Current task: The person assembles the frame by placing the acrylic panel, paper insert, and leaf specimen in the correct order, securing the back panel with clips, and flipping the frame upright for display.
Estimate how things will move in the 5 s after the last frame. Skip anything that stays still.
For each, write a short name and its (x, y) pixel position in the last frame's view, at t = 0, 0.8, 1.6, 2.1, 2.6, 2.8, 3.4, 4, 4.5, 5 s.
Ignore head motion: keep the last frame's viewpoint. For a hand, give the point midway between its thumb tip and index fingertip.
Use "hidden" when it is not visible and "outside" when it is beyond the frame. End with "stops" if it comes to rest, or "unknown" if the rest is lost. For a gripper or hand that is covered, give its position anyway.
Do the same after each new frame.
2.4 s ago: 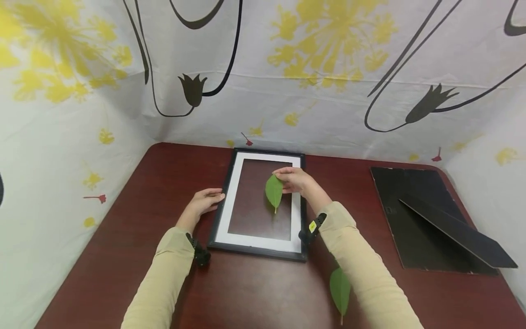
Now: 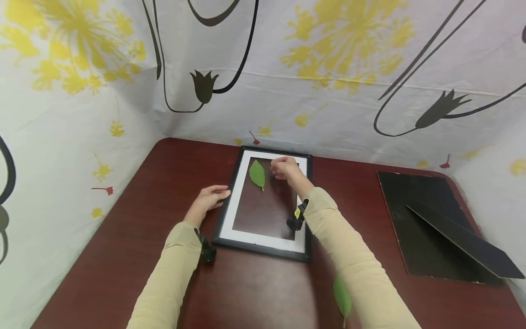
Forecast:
green leaf: (342, 296) (342, 296) (342, 296) (342, 296) (342, 296) (342, 296) (346, 292) (347, 281) (343, 264) (337, 249)
right hand: (276, 163) (299, 178) (331, 209) (347, 238) (355, 256) (356, 261) (355, 268) (355, 262) (352, 249) (345, 232)

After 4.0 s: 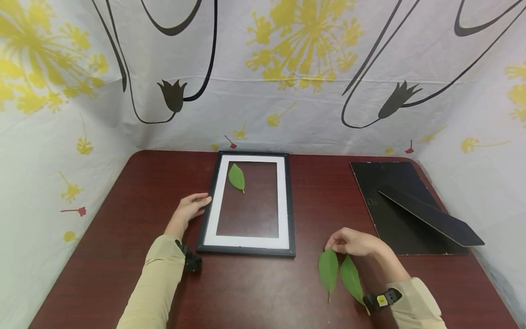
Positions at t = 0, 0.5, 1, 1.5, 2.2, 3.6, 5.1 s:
green leaf: (328, 270) (323, 254) (316, 240) (304, 223) (282, 199) (265, 179) (264, 177)
right hand: (334, 251) (330, 238) (322, 223) (310, 208) (289, 184) (274, 169) (293, 169)

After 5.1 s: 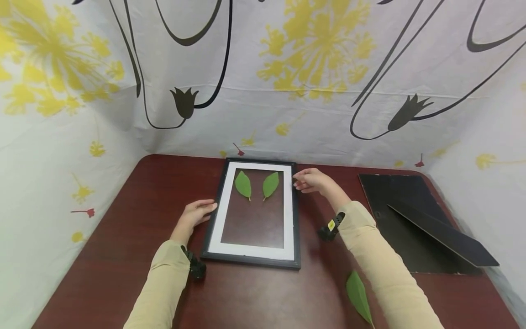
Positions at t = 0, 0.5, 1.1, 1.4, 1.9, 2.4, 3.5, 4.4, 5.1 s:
green leaf: (358, 295) (358, 295) (358, 295) (358, 295) (358, 295) (358, 297) (327, 253) (285, 219) (259, 217)
right hand: (300, 177) (312, 195) (339, 232) (355, 252) (362, 268) (361, 276) (331, 238) (290, 206) (265, 203)

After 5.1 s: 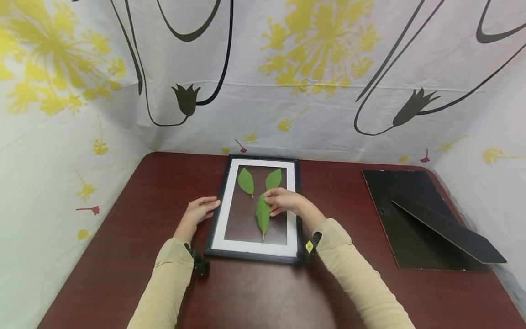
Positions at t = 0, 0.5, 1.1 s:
right hand: (268, 200) (267, 195) (270, 187)

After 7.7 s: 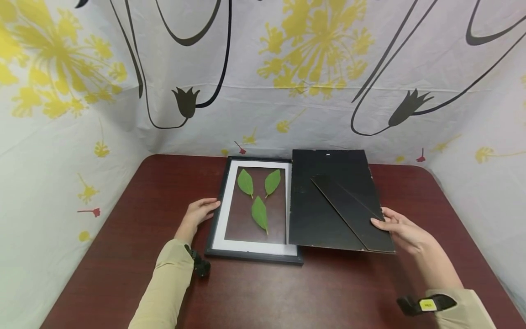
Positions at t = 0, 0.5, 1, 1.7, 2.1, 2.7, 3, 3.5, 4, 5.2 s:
black frame back panel with stand: (336, 197) (310, 195) (289, 198) (266, 201) (260, 203) (259, 203) (259, 203) (259, 205) (266, 204) (268, 205)
right hand: (376, 217) (348, 213) (325, 215) (301, 217) (294, 220) (290, 220) (294, 215) (295, 214) (301, 213) (315, 216)

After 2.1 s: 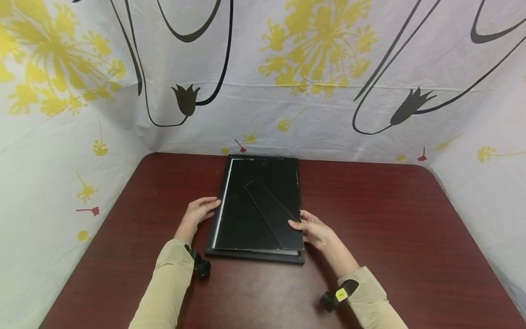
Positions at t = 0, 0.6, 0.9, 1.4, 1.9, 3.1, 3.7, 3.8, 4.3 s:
right hand: (295, 220) (291, 219) (295, 214) (296, 213) (302, 213) (316, 216) stops

